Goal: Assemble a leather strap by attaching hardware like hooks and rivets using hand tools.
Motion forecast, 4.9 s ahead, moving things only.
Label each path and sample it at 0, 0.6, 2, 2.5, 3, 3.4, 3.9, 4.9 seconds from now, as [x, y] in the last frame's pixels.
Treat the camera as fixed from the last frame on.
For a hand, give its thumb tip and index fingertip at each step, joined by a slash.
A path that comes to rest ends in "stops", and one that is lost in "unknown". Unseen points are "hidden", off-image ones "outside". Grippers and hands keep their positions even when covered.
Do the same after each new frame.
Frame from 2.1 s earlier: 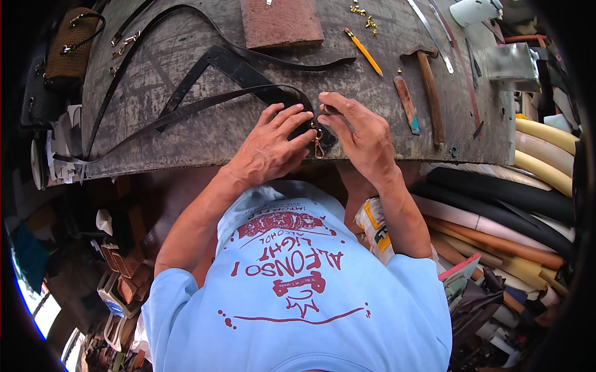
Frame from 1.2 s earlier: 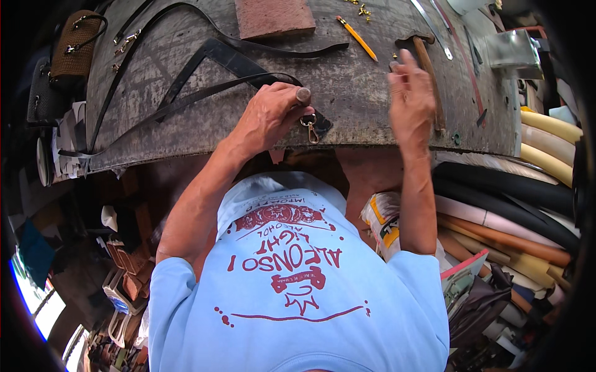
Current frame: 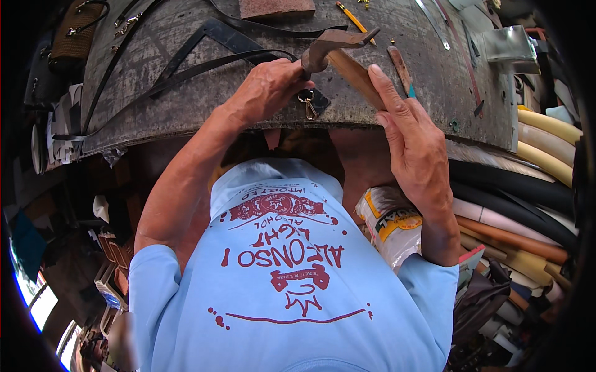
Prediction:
wooden-handled hammer: [356, 76] [450, 67] [413, 83] [346, 86] [367, 96] [365, 101] [414, 108] [403, 65]
metal rivet setter rod: [306, 74] [308, 70] [309, 69] [304, 81] [314, 81] [309, 79] [297, 60] [299, 65]
right hand: [384, 118]/[373, 76] [447, 123]/[467, 69] [427, 134]/[434, 87] [372, 129]/[366, 85] [390, 142]/[394, 99] [382, 149]/[384, 107] [421, 149]/[434, 112] [408, 100]/[412, 62]

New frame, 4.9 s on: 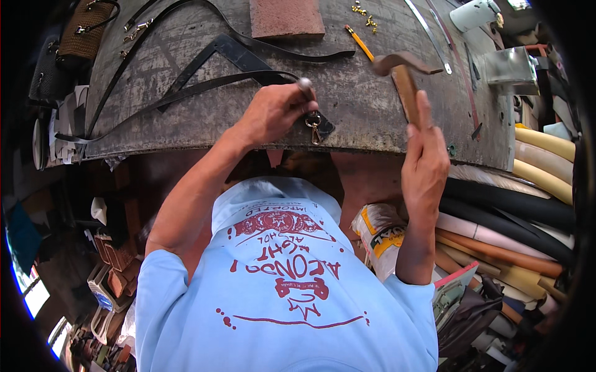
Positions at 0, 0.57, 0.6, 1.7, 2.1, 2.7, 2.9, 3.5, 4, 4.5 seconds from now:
wooden-handled hammer: [407, 95] [417, 82] stops
metal rivet setter rod: [306, 90] [313, 52] [314, 52] [301, 77] stops
long black leather strap with snap hook: [182, 94] [186, 91] [186, 90] [192, 73] [195, 68] [191, 76] [187, 77] [188, 86] stops
small green ring-shaped tool: [452, 150] [452, 150] [452, 150] [452, 150] [452, 150] [457, 155] [450, 159] [336, 111] [327, 114] [328, 113]
left hand: [314, 103]/[312, 96] [306, 53]/[305, 42] [305, 57]/[304, 46] [302, 130]/[309, 128] [283, 114]/[291, 116] [290, 107]/[304, 116] [289, 106]/[304, 113] [297, 102]/[308, 103] stops
right hand: [409, 129]/[416, 94] [316, 126]/[326, 116] [315, 127]/[325, 117] [314, 155]/[315, 138] [420, 157]/[423, 152] [461, 159]/[462, 152] [461, 162]/[461, 155] [350, 113]/[344, 99] [341, 113]/[335, 102] [344, 113]/[336, 102]

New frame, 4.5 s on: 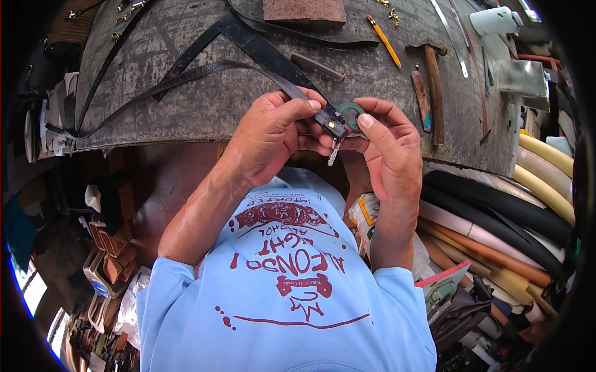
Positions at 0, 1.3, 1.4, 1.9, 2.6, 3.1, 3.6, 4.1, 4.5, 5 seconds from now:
long black leather strap with snap hook: [189, 74] [179, 88] [181, 83] [213, 124] [164, 104] [164, 128] [148, 113] [155, 95] [180, 101] [175, 109]
small green ring-shaped tool: [350, 115] hidden hidden hidden hidden hidden hidden [467, 144] stops
left hand: [315, 99]/[325, 100] [329, 101]/[345, 106] [308, 87]/[322, 90] [79, 128]/[84, 120] [26, 157]/[26, 146] unknown
right hand: [367, 117]/[358, 103] [339, 149]/[364, 109] [353, 145]/[366, 115] [417, 157]/[410, 154] [412, 122]/[407, 111] [362, 112]/[358, 71] [426, 105]/[398, 93] [426, 125]/[403, 114] [438, 131]/[424, 122] [466, 145]/[455, 132]

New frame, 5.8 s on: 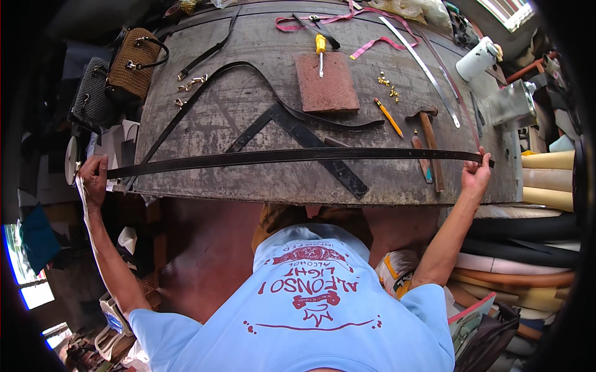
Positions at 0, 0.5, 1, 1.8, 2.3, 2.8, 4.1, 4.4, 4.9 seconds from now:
long black leather strap with snap hook: [293, 154] [267, 99] [262, 97] [275, 98] [271, 97] [264, 91] [255, 82] [247, 80] [247, 80]
short black leather strap with buckle: [321, 31] [321, 31] [321, 31] [321, 31] [321, 31] [321, 31] [317, 26] outside [408, 53]
left hand: [107, 155]/[103, 164] [108, 125]/[108, 136] [113, 142]/[112, 137] [111, 149]/[108, 145] [111, 142]/[105, 139] [246, 73]/[249, 68] [296, 65]/[293, 57] [311, 47]/[306, 30] [390, 98]/[390, 83]
right hand: [490, 154]/[481, 146] [470, 90]/[458, 85] [403, 52]/[396, 56] [398, 55]/[393, 62] [406, 62]/[409, 67] [352, 64]/[347, 51] [317, 31]/[324, 27] outside [439, 9]/[425, 7]

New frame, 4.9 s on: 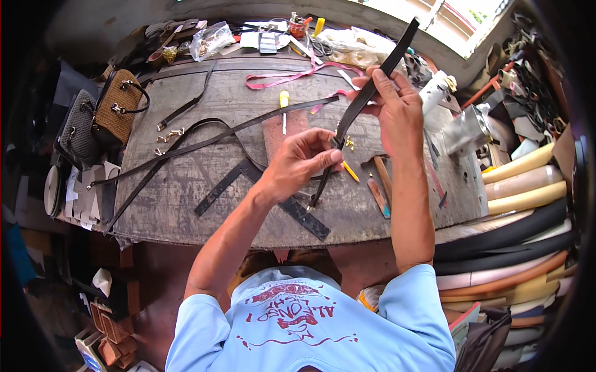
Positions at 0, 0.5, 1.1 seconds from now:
short black leather strap with buckle: [352, 113] [372, 148] [380, 161]
left hand: [339, 153]/[339, 139] [360, 200]/[359, 182] [368, 208]/[366, 198]
right hand: [379, 69]/[368, 68] [393, 98]/[384, 103] [417, 90]/[407, 88]

